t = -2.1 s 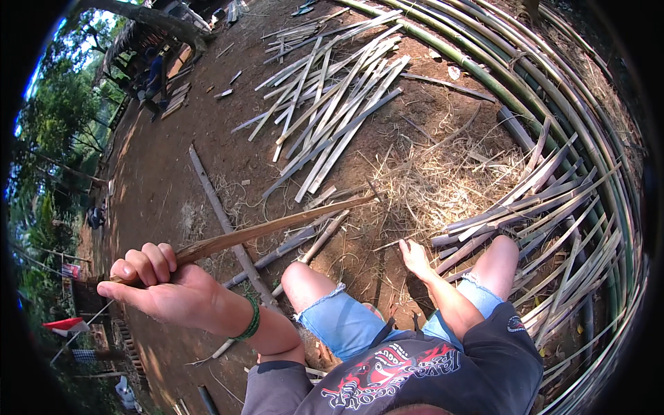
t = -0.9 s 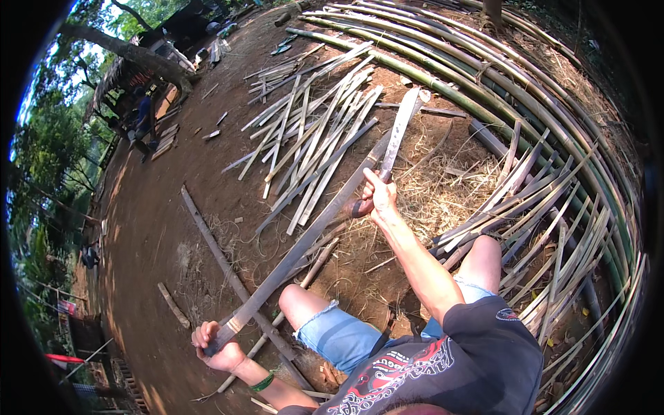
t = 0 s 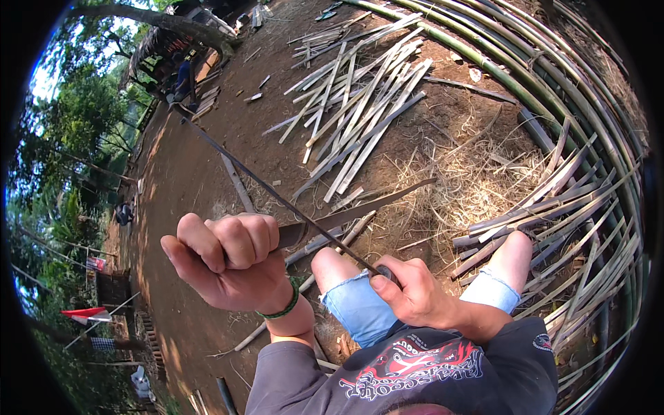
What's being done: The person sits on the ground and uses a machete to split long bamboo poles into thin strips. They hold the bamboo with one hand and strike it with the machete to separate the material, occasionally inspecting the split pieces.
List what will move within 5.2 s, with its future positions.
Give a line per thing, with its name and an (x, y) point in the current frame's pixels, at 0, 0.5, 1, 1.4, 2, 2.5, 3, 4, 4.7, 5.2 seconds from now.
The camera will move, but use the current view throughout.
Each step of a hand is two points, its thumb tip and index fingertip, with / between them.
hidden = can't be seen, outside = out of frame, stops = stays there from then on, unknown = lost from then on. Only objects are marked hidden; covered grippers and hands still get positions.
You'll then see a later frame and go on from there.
machete with wooden handle: (290, 207) (368, 197) (432, 196) (438, 193) (425, 198) (438, 193) (434, 206) (435, 195) (444, 200) (438, 194)
brown bamboo strip with dark skin: (327, 222) (374, 202) (386, 199) (386, 200) (343, 211) (330, 222) (380, 214) (347, 188) (345, 179) (344, 172)
left hand: (160, 245)/(213, 265) (170, 236)/(234, 267) (157, 228)/(225, 262) (163, 225)/(222, 262) (164, 251)/(219, 274) (180, 277)/(238, 286) (178, 274)/(223, 290) (158, 173)/(189, 206) unknown
right hand: (374, 278)/(383, 279) (409, 245)/(413, 255) (441, 223)/(445, 238) (448, 217)/(452, 233) (443, 228)/(444, 236) (452, 219)/(453, 224) (448, 218)/(451, 226) (441, 215)/(443, 227) (448, 218)/(452, 227) (442, 218)/(446, 232)

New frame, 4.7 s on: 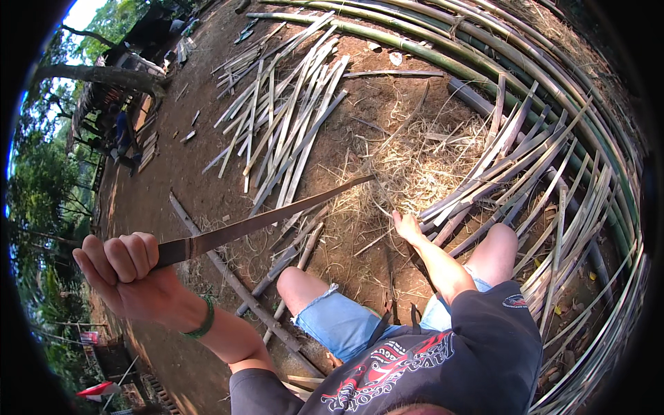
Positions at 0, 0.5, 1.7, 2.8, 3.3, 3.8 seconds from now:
machete with wooden handle: (385, 195) (375, 192) (385, 39) (342, 214) (385, 206) (308, 242)
brown bamboo strip with dark skin: (236, 228) (233, 222) (339, 94) (231, 260) (235, 253) (212, 284)
right hand: (393, 211)/(401, 218) (385, 215)/(395, 226) (361, 77)/(364, 101) (365, 245)/(373, 255) (396, 224)/(401, 236) (347, 270)/(355, 274)

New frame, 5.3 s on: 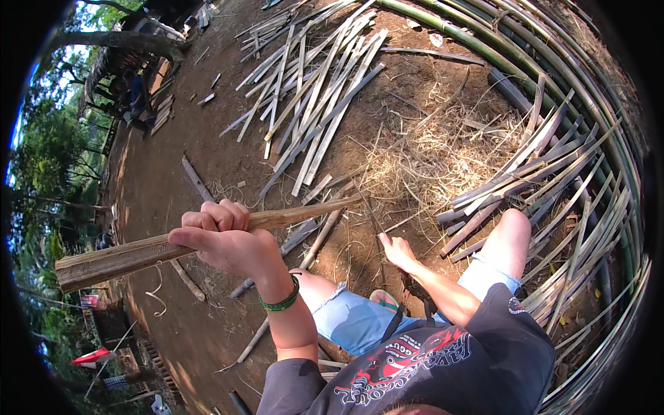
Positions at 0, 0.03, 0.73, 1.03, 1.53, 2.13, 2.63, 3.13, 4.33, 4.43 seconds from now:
machete with wooden handle: (372, 218) (360, 216) (367, 222) (378, 214) (298, 181) (358, 185) (229, 86) (294, 140) (251, 91) (245, 93)
brown bamboo strip with dark skin: (213, 230) (215, 233) (217, 232) (211, 219) (172, 210) (180, 298) (247, 113) (249, 125) (267, 95) (260, 99)
left hand: (165, 237)/(210, 234) (164, 237)/(209, 234) (153, 235)/(196, 236) (150, 226)/(189, 220) (85, 238)/(109, 159) (92, 334)/(129, 270) (84, 179)/(179, 123) (234, 128)/(207, 174) (227, 99)/(180, 136) (224, 84)/(179, 136)
right hand: (383, 235)/(391, 249) (380, 237)/(386, 250) (379, 237)/(387, 245) (386, 228)/(396, 241) (338, 225)/(346, 247) (379, 236)/(387, 239) (329, 195)/(339, 196) (299, 177)/(311, 175) (293, 152)/(311, 157) (290, 155)/(308, 159)

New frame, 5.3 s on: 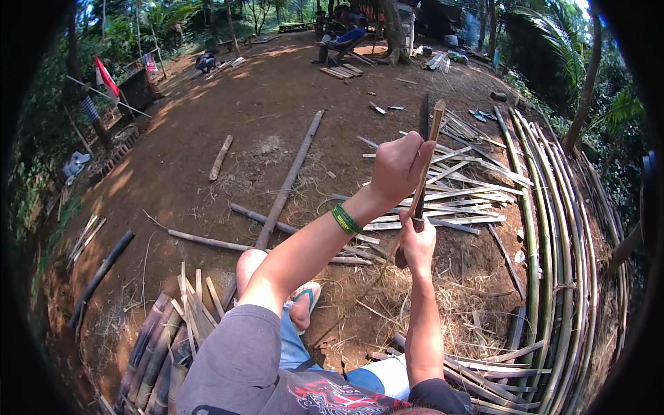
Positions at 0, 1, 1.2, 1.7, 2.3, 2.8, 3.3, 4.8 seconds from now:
machete with wooden handle: (421, 171) (419, 168) (419, 169) (448, 193) (411, 203) (377, 227) (383, 273) (352, 245)
brown bamboo strip with dark skin: (423, 176) (422, 179) (429, 185) (429, 192) (427, 204) (423, 221) (395, 232) (398, 219)
left hand: (433, 143)/(417, 156) (310, 54)/(305, 67) (400, 99)/(400, 74) (449, 119)/(445, 109) (420, 123)/(411, 120) (394, 151)/(385, 152) (326, 173)/(343, 171) (347, 137)/(355, 176)
right hand: (403, 212)/(404, 222) (403, 214)/(404, 222) (413, 214)/(418, 227) (448, 225)/(426, 237) (411, 269)/(391, 288) (377, 292)/(364, 301) (374, 302)/(367, 310) (359, 307)/(355, 303)

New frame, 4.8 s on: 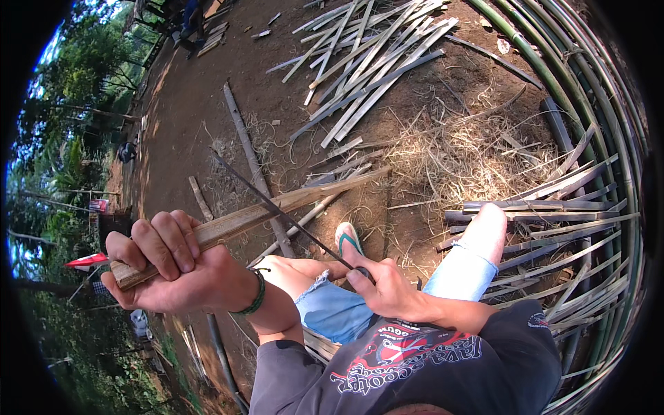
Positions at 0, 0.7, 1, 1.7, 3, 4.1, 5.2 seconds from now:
machete with wooden handle: (294, 221) (287, 211) (311, 206) (351, 203) (376, 190) (366, 79) (527, 115)
brown bamboo strip with dark skin: (254, 215) (296, 241) (324, 237) (293, 221) (256, 184) (333, 83) (254, 38)
left hand: (105, 283)/(148, 280) (133, 355)/(187, 326) (154, 379)/(204, 349) (134, 333)/(174, 327) (108, 234)/(125, 243) outside (114, 166)/(123, 142)
right hand: (351, 276)/(350, 265) (370, 257)/(376, 257) (374, 252)/(379, 257) (385, 222)/(391, 227) (395, 205)/(403, 214) (364, 121)/(368, 121) (507, 143)/(499, 140)

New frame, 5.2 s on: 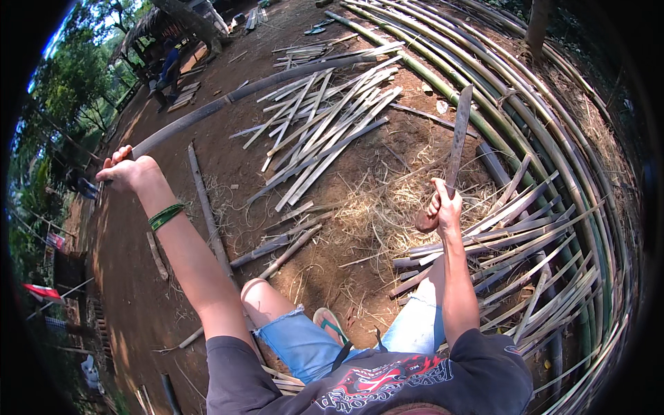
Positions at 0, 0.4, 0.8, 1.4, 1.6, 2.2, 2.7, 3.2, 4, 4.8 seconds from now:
machete with wooden handle: (455, 156) (480, 187) (530, 275) (525, 363) (519, 379) (512, 393) (513, 392) (508, 392) (504, 394) (500, 396)
brown bamboo strip with dark skin: (233, 96) (314, 147) (328, 145) stops
gray-tan bamboo strip: (490, 220) (490, 220) (490, 220) (501, 243) (498, 241) (496, 236) stops
wide bamboo strip, dark outside and pale inside: hidden hidden (489, 250) (489, 250) (489, 250) (495, 256) (507, 287) (507, 287) (493, 279) (473, 234)
left hand: (99, 178)/(112, 159) (279, 170)/(281, 179) (412, 260)/(414, 244) (427, 268)/(432, 253) (425, 252)/(429, 241) (419, 275)/(419, 258) (424, 288)/(423, 274) (413, 280)/(415, 269) (425, 301)/(428, 302) (441, 308)/(441, 296)
right hand: (440, 182)/(433, 182) (464, 217)/(462, 225) (506, 297)/(506, 297) (489, 380)/(490, 378) (484, 392)/(485, 389) (474, 407)/(477, 401) (475, 407)/(477, 401) (470, 406)/(473, 400) (467, 406)/(470, 401) (461, 410)/(465, 404)

